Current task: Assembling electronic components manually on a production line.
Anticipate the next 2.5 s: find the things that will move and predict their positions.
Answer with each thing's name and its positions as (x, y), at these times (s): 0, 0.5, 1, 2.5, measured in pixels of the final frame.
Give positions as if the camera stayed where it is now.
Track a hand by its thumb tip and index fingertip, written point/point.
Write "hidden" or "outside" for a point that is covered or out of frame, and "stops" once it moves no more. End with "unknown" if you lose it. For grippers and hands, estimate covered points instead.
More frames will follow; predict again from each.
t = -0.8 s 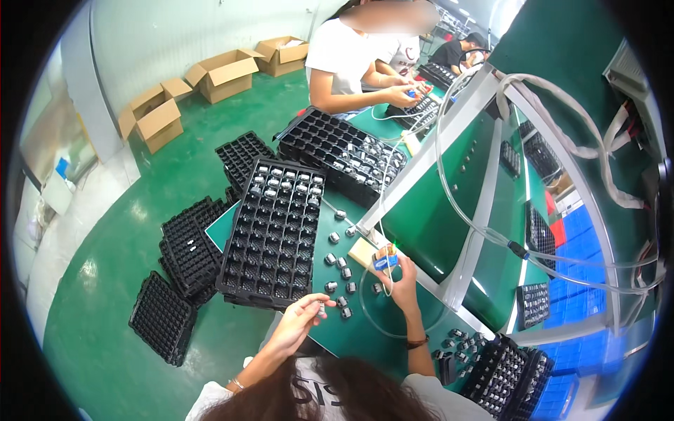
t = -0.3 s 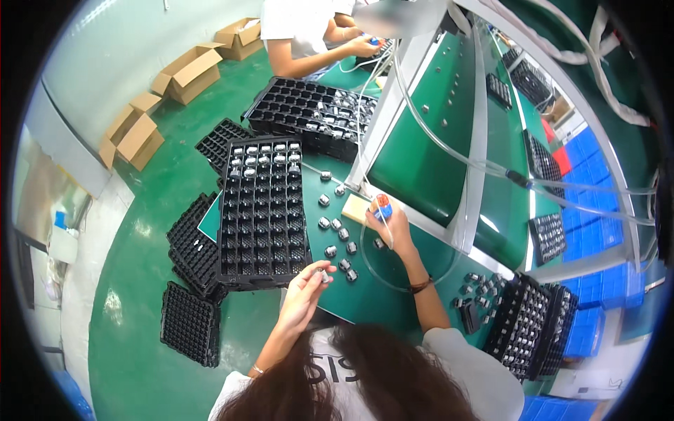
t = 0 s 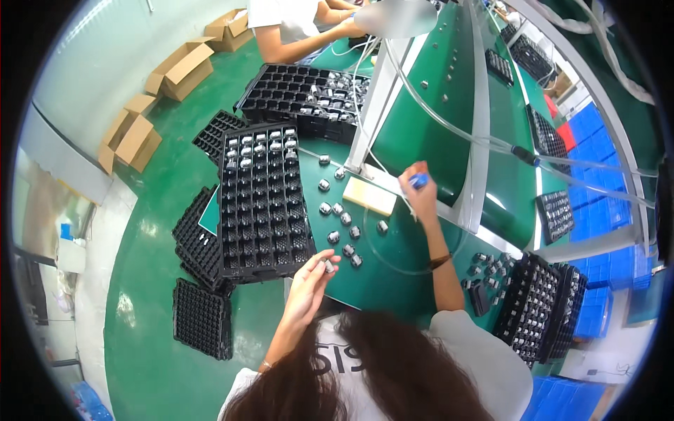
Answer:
blue handheld tester with white cable: (419, 181) (444, 143) (454, 153) (385, 193)
small silver and black component: (329, 266) (342, 259) (339, 257) (378, 185)
small silver and black component: (397, 171) (417, 156) (436, 142) (436, 142)
left hand: (323, 262)/(332, 251) (336, 256)/(345, 246) (331, 255)/(341, 244) (348, 244)/(347, 229)
right hand: (404, 175)/(410, 171) (433, 138)/(444, 133) (450, 146)/(451, 145) (372, 192)/(379, 190)

